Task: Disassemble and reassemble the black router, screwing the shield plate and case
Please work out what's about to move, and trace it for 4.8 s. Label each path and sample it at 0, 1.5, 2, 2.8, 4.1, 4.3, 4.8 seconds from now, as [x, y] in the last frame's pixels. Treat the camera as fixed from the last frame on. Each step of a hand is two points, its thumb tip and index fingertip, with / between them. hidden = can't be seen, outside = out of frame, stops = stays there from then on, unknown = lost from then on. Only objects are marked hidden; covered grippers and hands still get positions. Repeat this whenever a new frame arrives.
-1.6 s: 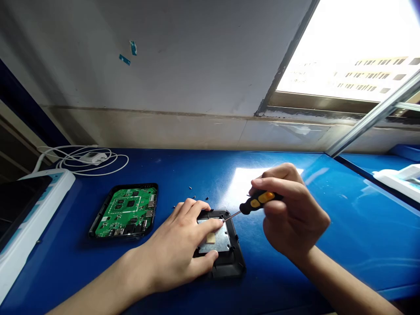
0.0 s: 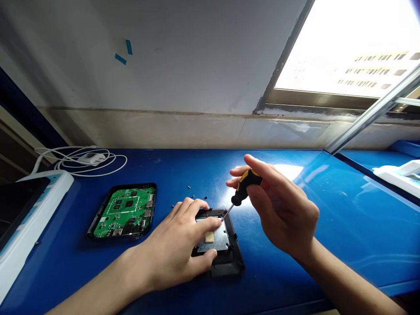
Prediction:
right hand: [248, 190]/[248, 161] [245, 191]/[251, 165] [247, 189]/[252, 165] stops

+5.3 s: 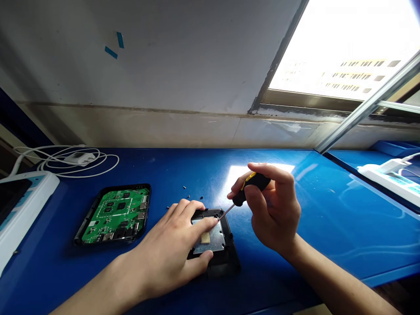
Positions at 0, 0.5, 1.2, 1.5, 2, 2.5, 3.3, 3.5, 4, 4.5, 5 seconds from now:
black and yellow screwdriver: [247, 192] [244, 191] [232, 179] [244, 176] [246, 186] [246, 188] [244, 190] [244, 191] [244, 191] [245, 193] [246, 197]
black router cover with metal shield plate: [211, 242] [211, 242] [211, 242] [211, 242] [205, 234] stops
small black screw: [201, 197] [201, 197] [199, 198] [204, 199] [215, 226] [213, 234] stops
left hand: [205, 252]/[217, 225] [206, 251]/[218, 225] [206, 250]/[218, 224] [204, 249]/[215, 224] [198, 240]/[208, 223] [204, 238]/[211, 229] [208, 244]/[215, 240] stops
right hand: [246, 188]/[248, 167] [245, 188]/[250, 165] [235, 180]/[242, 164] [253, 171]/[259, 156] [256, 172]/[255, 158] [254, 174]/[254, 160] [250, 176]/[249, 162] [250, 176]/[248, 163] [249, 177]/[248, 163] [251, 184]/[252, 166] [250, 201]/[255, 169]

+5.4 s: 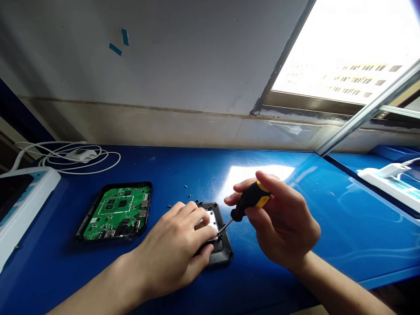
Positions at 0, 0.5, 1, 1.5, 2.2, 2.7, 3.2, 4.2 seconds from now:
black and yellow screwdriver: [247, 203] [249, 208] [254, 211] [252, 207] [250, 209] [248, 201] stops
right hand: [249, 208]/[263, 175] [253, 210]/[263, 182] [271, 206]/[261, 187] [276, 204]/[262, 187] [278, 208]/[261, 184] [265, 196]/[257, 171] [259, 201]/[262, 169] [254, 204]/[263, 168]

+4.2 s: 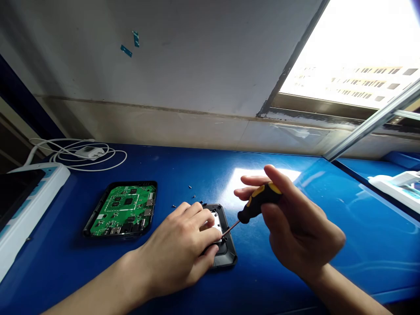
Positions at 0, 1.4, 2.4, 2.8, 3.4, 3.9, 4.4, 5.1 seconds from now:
black and yellow screwdriver: [255, 206] [261, 217] [256, 206] [258, 211] [255, 205] [255, 208] [255, 210] [253, 206]
right hand: [262, 208]/[273, 171] [297, 205]/[272, 186] [279, 199]/[267, 173] [272, 201]/[264, 185] [266, 196]/[261, 175] [273, 200]/[260, 182] [264, 201]/[261, 185] [267, 201]/[261, 179]

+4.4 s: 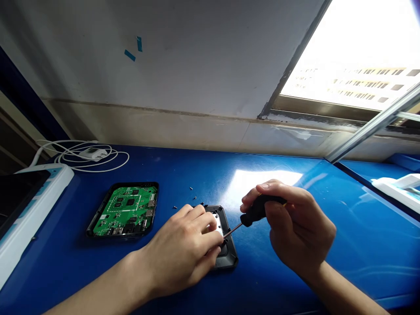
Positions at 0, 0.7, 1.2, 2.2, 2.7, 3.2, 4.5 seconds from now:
black and yellow screwdriver: [256, 212] [254, 208] [254, 208] [253, 206] [253, 204] [250, 201] [252, 211]
right hand: [264, 203]/[262, 187] [267, 203]/[262, 181] [263, 202]/[260, 181] [262, 198]/[258, 179] [262, 197]/[256, 176] [259, 193]/[253, 173] [269, 210]/[259, 182]

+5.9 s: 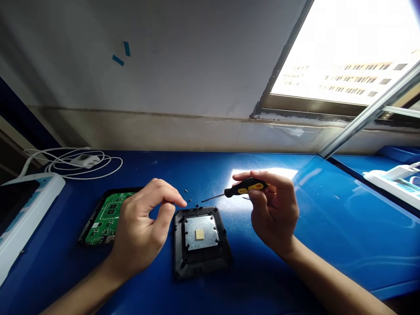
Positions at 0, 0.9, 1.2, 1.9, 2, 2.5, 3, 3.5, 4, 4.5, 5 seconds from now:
black and yellow screwdriver: [240, 189] [234, 188] [228, 193] [225, 194] [225, 194] [225, 195] [225, 195] [225, 196] [207, 202] [191, 196] [199, 193]
small black screw: [198, 206] [189, 221] [185, 233] [184, 235] [184, 236] [184, 232] [183, 235] [184, 234] [171, 238] [169, 242] [171, 240]
left hand: [169, 196]/[183, 210] [166, 207]/[183, 225] [169, 214]/[184, 235] [167, 220]/[186, 240] [168, 220]/[186, 239] [170, 219]/[186, 240] [169, 218]/[186, 238] [168, 221]/[187, 240] stops
right hand: [248, 186]/[254, 174] [252, 177]/[247, 169] [244, 178]/[238, 172] [240, 180]/[235, 173] [240, 179]/[234, 173] [241, 180]/[235, 174] [241, 179]/[234, 174] [241, 182]/[235, 175] [210, 208]/[207, 176] [192, 197]/[184, 169] [200, 195]/[196, 167]

